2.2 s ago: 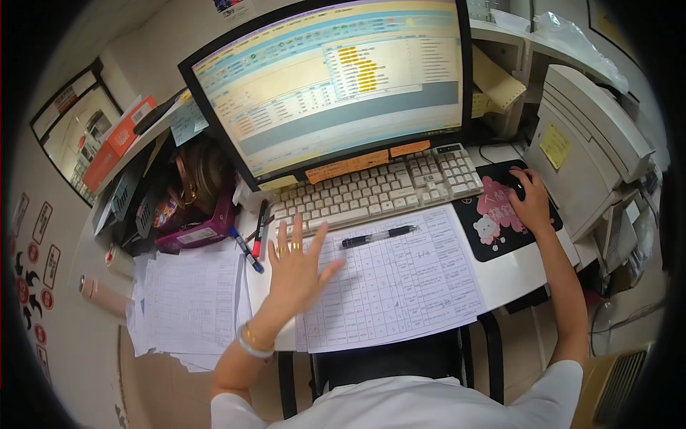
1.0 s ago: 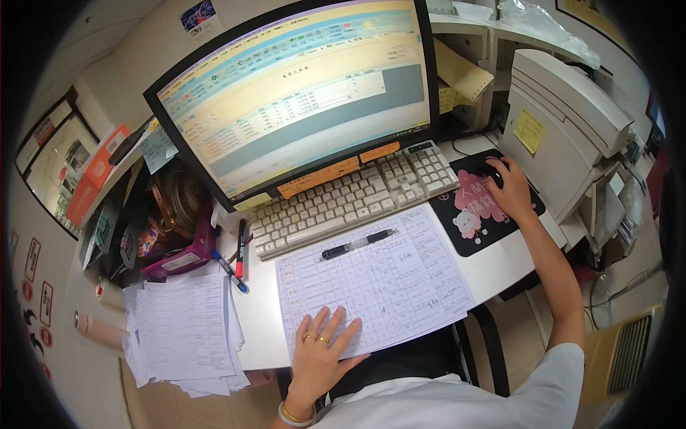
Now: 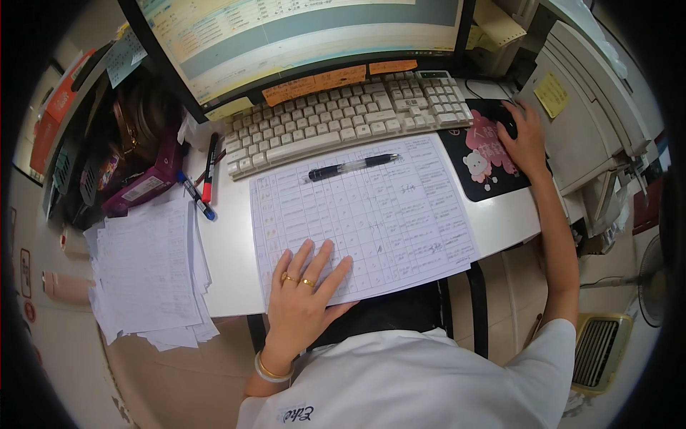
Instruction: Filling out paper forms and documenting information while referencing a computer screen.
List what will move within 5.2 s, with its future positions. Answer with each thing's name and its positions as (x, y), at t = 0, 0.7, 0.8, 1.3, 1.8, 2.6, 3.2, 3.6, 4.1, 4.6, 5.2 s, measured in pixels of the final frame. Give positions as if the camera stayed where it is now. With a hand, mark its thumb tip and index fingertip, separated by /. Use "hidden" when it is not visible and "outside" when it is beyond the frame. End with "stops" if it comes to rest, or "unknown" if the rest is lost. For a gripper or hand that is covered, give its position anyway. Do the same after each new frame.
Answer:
black gel pen: (353, 166) (353, 166) (353, 166) (353, 166) (353, 166) (353, 166) (367, 176) (323, 188) (316, 197) (330, 182) (343, 169)
right hand: (501, 123)/(504, 103) (450, 107)/(445, 95) (448, 106)/(444, 95) (487, 113)/(488, 98) (502, 136)/(503, 115) (459, 142)/(454, 127) (317, 227)/(324, 217) (279, 235)/(300, 230) (283, 236)/(302, 229) (342, 193)/(361, 179) (357, 181)/(380, 168)

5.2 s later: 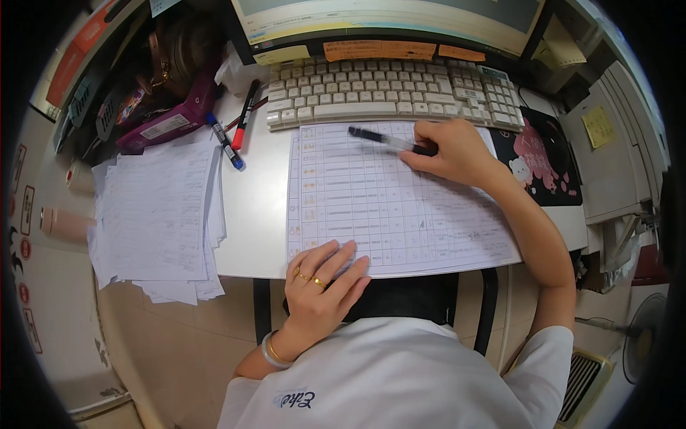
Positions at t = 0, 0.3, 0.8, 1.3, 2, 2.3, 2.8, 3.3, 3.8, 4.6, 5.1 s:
left hand: (358, 280)/(360, 264) (352, 285)/(356, 265) (355, 279)/(354, 260) (351, 278)/(352, 257) (343, 275)/(348, 255) (349, 275)/(355, 256) unknown
right hand: (403, 158)/(428, 150) (400, 161)/(419, 145) (437, 139)/(445, 130) (493, 110)/(493, 107) (515, 116)/(511, 110) (512, 114)/(508, 110) (510, 112)/(508, 105) (509, 115)/(503, 109) (515, 115)/(510, 112) (497, 115)/(498, 92) (537, 142)/(541, 119)

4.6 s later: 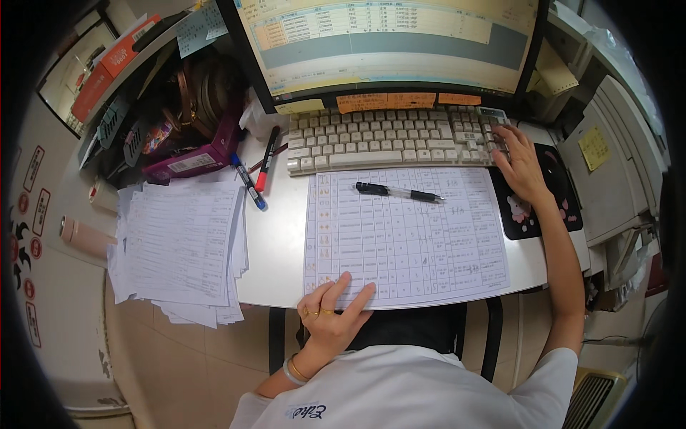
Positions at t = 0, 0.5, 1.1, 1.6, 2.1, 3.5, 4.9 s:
right hand: (495, 152)/(496, 130) (536, 173)/(539, 149) (540, 171)/(541, 155) (540, 172)/(541, 157) (541, 164)/(544, 144) (383, 156)/(371, 145) (509, 147)/(510, 144)

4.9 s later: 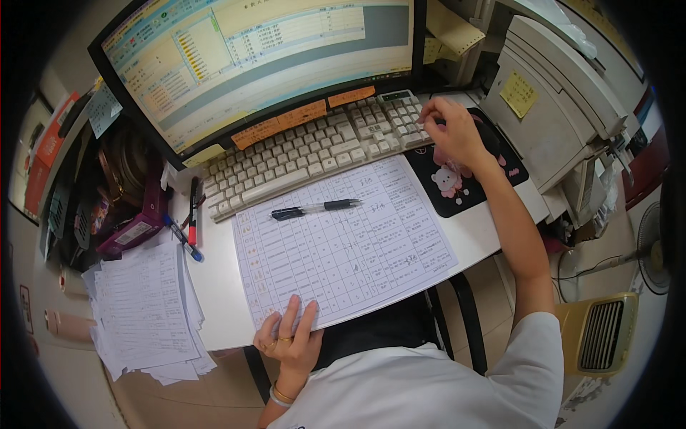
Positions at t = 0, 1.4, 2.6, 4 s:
black computer mouse: (487, 137) (472, 134) stops
right hand: (423, 123)/(424, 120) (466, 138)/(464, 120) stops

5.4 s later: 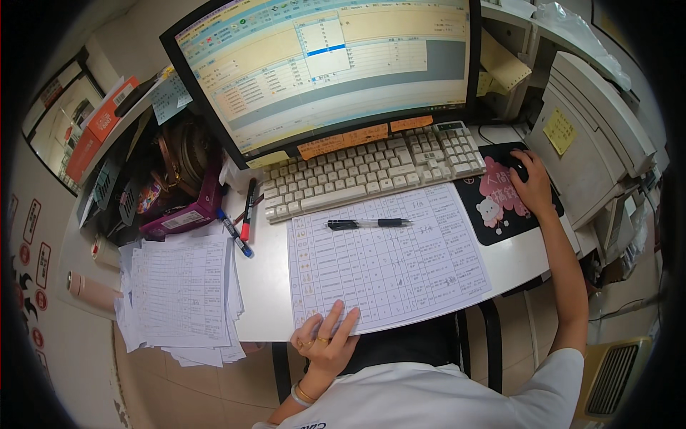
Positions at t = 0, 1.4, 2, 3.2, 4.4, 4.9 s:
black computer mouse: (520, 169) (521, 168) (520, 171) (519, 168) (499, 161) (504, 153)
left hand: (349, 326)/(350, 313) (326, 232)/(313, 194) (335, 265)/(325, 225) (362, 335)/(358, 323) (362, 334)/(364, 317) (361, 331)/(361, 316)
right hand: (511, 171)/(513, 153) (513, 171)/(514, 152) (512, 173)/(513, 153) (511, 171)/(513, 152) (487, 162)/(481, 146) (496, 155)/(497, 139)

